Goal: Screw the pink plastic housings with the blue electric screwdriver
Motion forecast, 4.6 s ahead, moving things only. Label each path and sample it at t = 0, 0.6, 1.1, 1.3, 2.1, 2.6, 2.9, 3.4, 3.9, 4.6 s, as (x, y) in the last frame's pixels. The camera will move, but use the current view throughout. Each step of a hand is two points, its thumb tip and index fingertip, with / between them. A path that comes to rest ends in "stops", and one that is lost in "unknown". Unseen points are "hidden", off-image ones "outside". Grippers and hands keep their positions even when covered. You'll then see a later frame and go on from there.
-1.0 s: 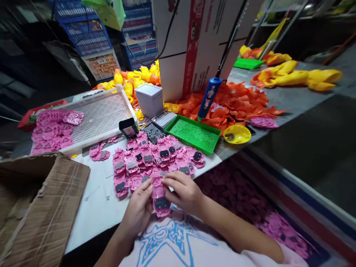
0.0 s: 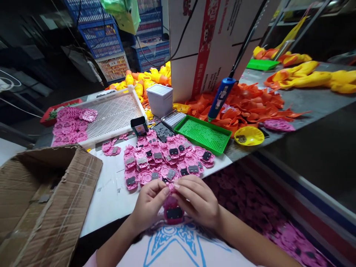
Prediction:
pink plastic housing with black plate: (173, 205) (161, 194) (111, 187) (117, 187) stops
pink plastic housing with light gray plate: (113, 151) (113, 151) (113, 151) (113, 151) (114, 152) (109, 161) (104, 166) (131, 166) (139, 159) (135, 166)
left hand: (170, 188)/(167, 196) (156, 176)/(156, 179) (117, 172)/(116, 178) (116, 173)/(116, 172) (121, 154)/(116, 154) (114, 165)/(108, 157) (110, 170)/(104, 166) (133, 184)/(131, 173) (143, 167)/(136, 157) (138, 175)/(141, 163)
right hand: (177, 196)/(172, 189) (166, 189)/(158, 176) (163, 137)/(161, 138) (158, 121)/(158, 123) (154, 124)/(155, 122) (159, 125)/(159, 125) (159, 140)/(157, 140) (147, 148)/(142, 150) (149, 151)/(144, 146) (147, 156)/(144, 159)

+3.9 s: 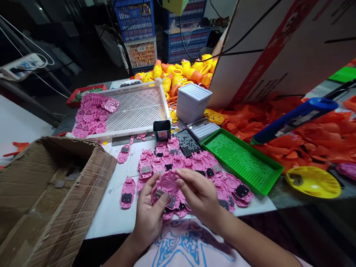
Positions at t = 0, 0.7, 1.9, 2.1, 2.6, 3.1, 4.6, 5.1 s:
pink plastic housing with light gray plate: (166, 191) (159, 195) (102, 205) (100, 203) (118, 202) (157, 225) (162, 203) (156, 203)
left hand: (167, 197)/(158, 176) (159, 203)/(163, 185) (102, 206)/(101, 190) (102, 202)/(101, 188) (123, 198)/(122, 178) (163, 226)/(148, 187) (162, 189)/(168, 179) (150, 187)/(162, 189)
right hand: (180, 180)/(175, 173) (173, 182)/(169, 183) (131, 148)/(131, 148) (129, 149)/(130, 147) (126, 171)/(132, 170) (169, 212)/(167, 198) (167, 188)/(159, 187) (161, 194)/(152, 190)

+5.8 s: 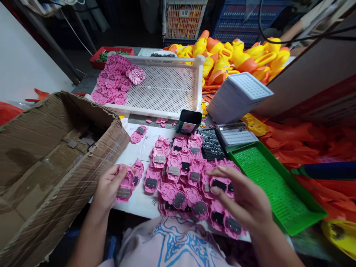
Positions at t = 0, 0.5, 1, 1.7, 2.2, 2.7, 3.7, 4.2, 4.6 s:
pink plastic housing with light gray plate: (125, 185) (136, 176) stops
pink plastic housing with dark gray plate: (139, 134) (139, 134) (139, 134) (140, 135) (141, 179) outside outside (104, 228) (108, 235)
left hand: (131, 168)/(132, 170) (138, 163)/(136, 158) (140, 146)/(140, 141) (141, 141)/(133, 130) (108, 166)/(135, 148) (164, 211)/(203, 222) (146, 223)/(175, 254) (94, 199)/(126, 186) (94, 205)/(126, 189)
right hand: (214, 188)/(217, 169) (213, 124)/(213, 126) unknown

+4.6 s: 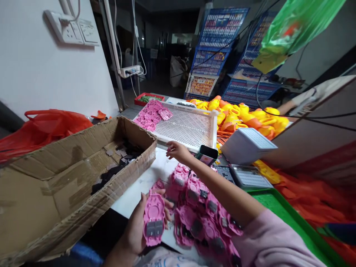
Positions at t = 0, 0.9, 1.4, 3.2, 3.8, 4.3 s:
pink plastic housing with dark gray plate: (154, 220) outside outside (174, 165) (168, 165) (168, 165)
blue electric screwdriver: (339, 233) (339, 233) (339, 233) (339, 233) outside outside
left hand: (146, 193)/(163, 192) outside (254, 266)/outside (179, 158)/(178, 157) unknown
right hand: (165, 153)/(165, 148) outside outside/(257, 266) outside outside outside

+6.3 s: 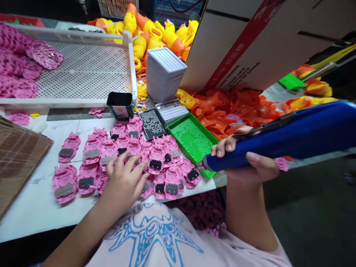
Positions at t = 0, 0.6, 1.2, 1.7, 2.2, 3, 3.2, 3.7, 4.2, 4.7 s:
blue electric screwdriver: (284, 139) (284, 139) (282, 140) (277, 139) (261, 126) (248, 116) stops
left hand: (144, 172)/(148, 164) (143, 176)/(147, 166) (144, 177)/(147, 166) (143, 177)/(145, 162) (141, 180)/(142, 164) (138, 179)/(140, 171) (136, 180)/(141, 172) (125, 182)/(131, 176) (128, 184)/(135, 177) (131, 190)/(140, 183)
right hand: (244, 154)/(245, 135) (244, 153)/(240, 141) (237, 155)/(235, 139) (235, 152)/(233, 140) unknown

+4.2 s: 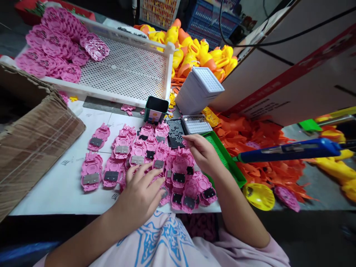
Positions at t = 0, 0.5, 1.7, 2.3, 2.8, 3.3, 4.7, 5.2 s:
pink plastic housing with gray plate: (179, 170) (179, 170) (174, 160) (177, 156) (177, 197) (168, 201) (169, 227) (177, 230)
left hand: (161, 187)/(166, 182) (164, 194)/(171, 188) (183, 203)/(180, 193) (176, 193)/(182, 188) (185, 200)/(187, 201) (164, 186)/(169, 176) (172, 203)/(171, 226) (179, 219)/(184, 220)
right hand: (188, 144)/(181, 140) (181, 147)/(178, 146) (170, 152)/(173, 153) (182, 150)/(187, 150) (190, 185)/(188, 174) (182, 195)/(182, 186) (177, 212)/(174, 208) (208, 224)/(208, 201)

